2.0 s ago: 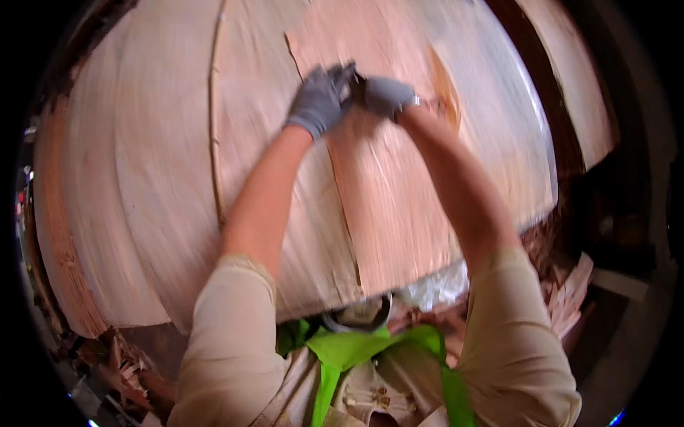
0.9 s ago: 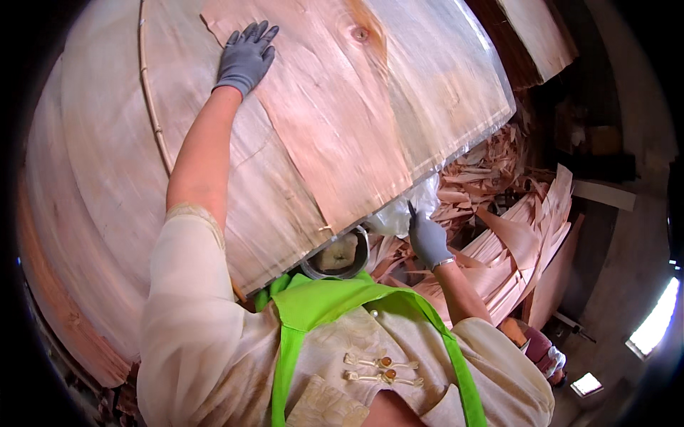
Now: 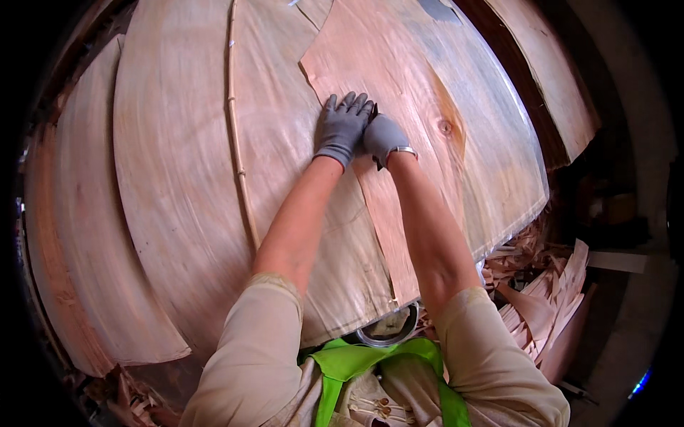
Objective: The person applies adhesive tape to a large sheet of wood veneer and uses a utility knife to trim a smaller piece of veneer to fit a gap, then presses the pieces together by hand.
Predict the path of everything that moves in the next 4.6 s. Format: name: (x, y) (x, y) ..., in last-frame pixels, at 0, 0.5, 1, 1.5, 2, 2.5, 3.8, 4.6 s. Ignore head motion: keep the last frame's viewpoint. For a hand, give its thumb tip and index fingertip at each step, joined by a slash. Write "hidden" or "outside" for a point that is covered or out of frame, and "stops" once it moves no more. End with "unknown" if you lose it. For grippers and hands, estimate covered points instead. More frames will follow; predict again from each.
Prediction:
black utility knife: (374, 120) (378, 163) (392, 247) (428, 324) (400, 233) (398, 239) hidden (468, 337)
pink veneer piece with a knot: (395, 85) (395, 85) (395, 85) (395, 85) (395, 85) (403, 84) (204, 108) (204, 108)
left hand: (363, 121)/(367, 100) (360, 123)/(374, 107) (377, 156)/(379, 138) (377, 151)/(379, 132) (385, 133)/(395, 117) (438, 96)/(440, 97) (298, 330)/(300, 313) (451, 351)/(470, 338)
right hand: (367, 128)/(370, 129) (370, 166)/(375, 168) (397, 259)/(402, 254) (426, 331)/(429, 324) (405, 237)/(409, 228) (405, 242)/(408, 232) (456, 296)/(459, 289) (462, 346)/(459, 341)

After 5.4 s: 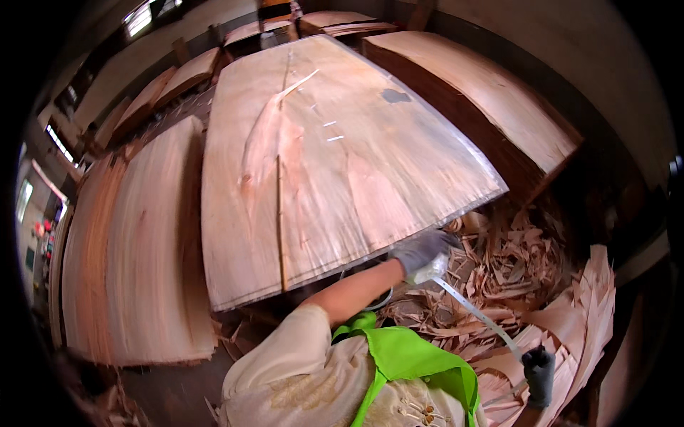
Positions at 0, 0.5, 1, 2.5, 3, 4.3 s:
black utility knife: (538, 358) (501, 301) (473, 224) (358, 317) (439, 256) (384, 145)
strip of white adhesive tape: (478, 313) (437, 309) (400, 278) hidden (427, 286) (404, 156)
left hand: (454, 248)/(462, 249) (390, 308)/(392, 309) (360, 294)/(355, 292) (337, 327)/(331, 323) (423, 295)/(417, 289) (358, 178)/(355, 174)
right hand: (522, 356)/(524, 359) (490, 307)/(499, 309) (459, 224)/(452, 225) (356, 325)/(345, 323) (430, 241)/(429, 245) (381, 150)/(383, 154)

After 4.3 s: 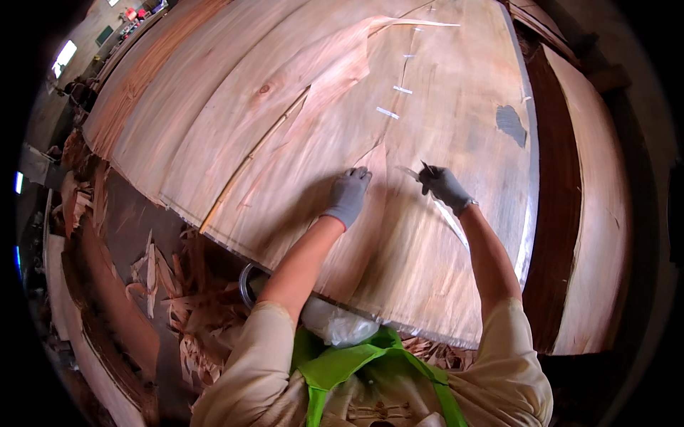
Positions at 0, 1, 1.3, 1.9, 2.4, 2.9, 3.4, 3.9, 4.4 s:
black utility knife: (432, 173) (419, 186) (420, 199) (366, 171) (363, 238) (321, 244) (330, 294) (392, 277) (398, 306)
strip of white adhesive tape: (440, 208) (429, 211) (416, 210) (384, 204) (365, 246) (358, 258) (327, 290) (379, 299) (378, 305)
left hand: (364, 184)/(369, 175) (370, 158)/(384, 147) (388, 211)/(395, 195) (334, 199)/(336, 178) (312, 196)/(321, 173) (300, 279)/(302, 257) (299, 271)/(302, 254) (360, 304)/(368, 280) (366, 300)/(373, 283)
right hand: (422, 177)/(421, 182) (407, 189)/(407, 196) (408, 202)/(411, 209) (356, 183)/(361, 186) (357, 245)/(361, 250) (315, 259)/(324, 265) (324, 301)/(328, 304) (381, 286)/(384, 289) (388, 310)/(386, 310)

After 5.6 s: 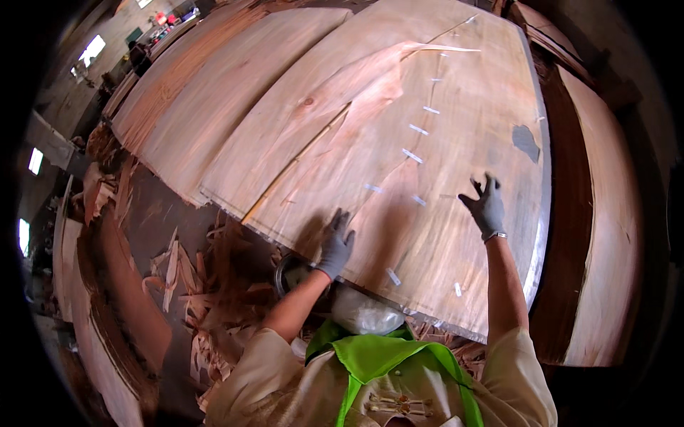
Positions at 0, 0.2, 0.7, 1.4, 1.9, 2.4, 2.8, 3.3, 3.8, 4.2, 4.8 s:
black utility knife: (421, 230) (420, 215) (407, 240) (408, 240) (409, 241) (466, 301) (519, 359) (575, 403) (601, 365) (609, 314) (609, 228)
pink veneer piece with a knot: (353, 85) (353, 85) (353, 85) (342, 79) (344, 78) (401, 129) (521, 285) (558, 356) (584, 332) (600, 274) (628, 195)
left hand: (350, 233)/(345, 214) (300, 214)/(291, 198) (299, 147)/(287, 133) (279, 140)/(273, 134) (286, 131)/(288, 120) (447, 213)/(453, 186) (558, 410)/(575, 399) (504, 347)/(509, 345) (513, 270)/(516, 271) (564, 229)/(559, 223) (579, 147)/(570, 140)
right hand: (463, 197)/(483, 178) (418, 217)/(429, 196) (398, 240)/(398, 228) (399, 240)/(399, 230) (399, 242)/(399, 232) (406, 236)/(411, 228) (536, 348)/(534, 345) (585, 393)/(586, 388) (611, 355)/(610, 356) (617, 302)/(614, 308) (611, 219)/(608, 218)

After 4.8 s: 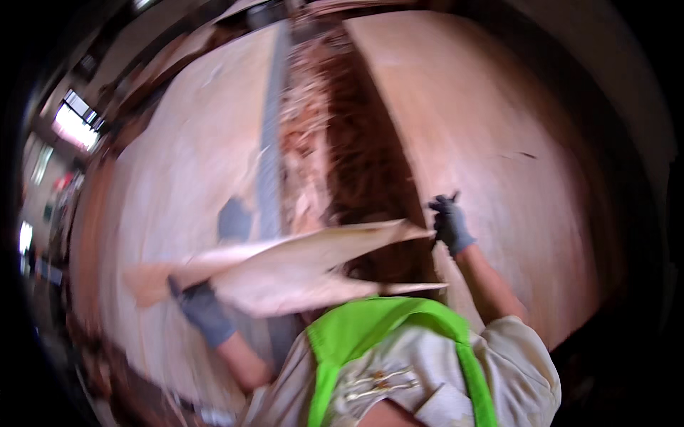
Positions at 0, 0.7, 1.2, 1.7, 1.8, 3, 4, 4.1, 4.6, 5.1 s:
black utility knife: (445, 213) (513, 169) (516, 149) (402, 165) (381, 164) (237, 114) (260, 138) stops
pink veneer piece with a knot: (289, 269) (250, 178) (280, 146) (253, 115) (241, 114) (206, 172) (221, 218) (222, 217) (225, 208) (232, 211)
small wood veneer scrap: (527, 155) (527, 155) (507, 129) (395, 138) (401, 127) hidden hidden hidden hidden hidden
left hand: (171, 278)/(181, 259) (198, 138)/(206, 141) (223, 110)/(223, 114) (199, 106)/(196, 108) (193, 112)/(190, 113) (220, 299)/(214, 301) (251, 341)/(249, 343) (258, 342)/(256, 345) (266, 338)/(264, 343) (262, 332)/(265, 336)
right hand: (442, 196)/(437, 197) (513, 162)/(508, 166) (516, 136)/(513, 139) (399, 165)/(391, 164) (379, 166)/(371, 165) (223, 118)/(231, 120) (243, 142)/(246, 141) (244, 142)/(246, 142) (245, 148)/(250, 145) (258, 147)/(261, 148)

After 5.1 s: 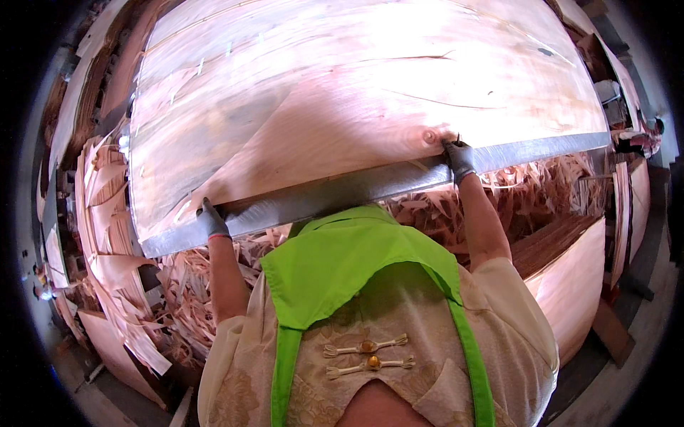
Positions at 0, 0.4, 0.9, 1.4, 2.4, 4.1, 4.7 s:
black utility knife: (457, 149) (470, 135) (467, 152) (487, 149) (305, 172) (354, 149) (426, 149)
pink veneer piece with a knot: (337, 128) (345, 122) (331, 132) (350, 126) (352, 114) stops
strip of white adhesive tape: (180, 207) (180, 207) (180, 207) (180, 207) (180, 207) (285, 193) (431, 179)
left hand: (204, 197)/(205, 195) (213, 200)/(214, 196) (218, 193)/(222, 199) (222, 192)/(222, 203) (257, 204)/(241, 188) (303, 186)/(319, 183) (389, 213)/(398, 196)
right hand: (444, 141)/(443, 144) (457, 115)/(457, 121) (464, 133)/(466, 137) (476, 137)/(480, 137) (304, 173)/(293, 162) (332, 157)/(314, 141) (412, 161)/(389, 131)

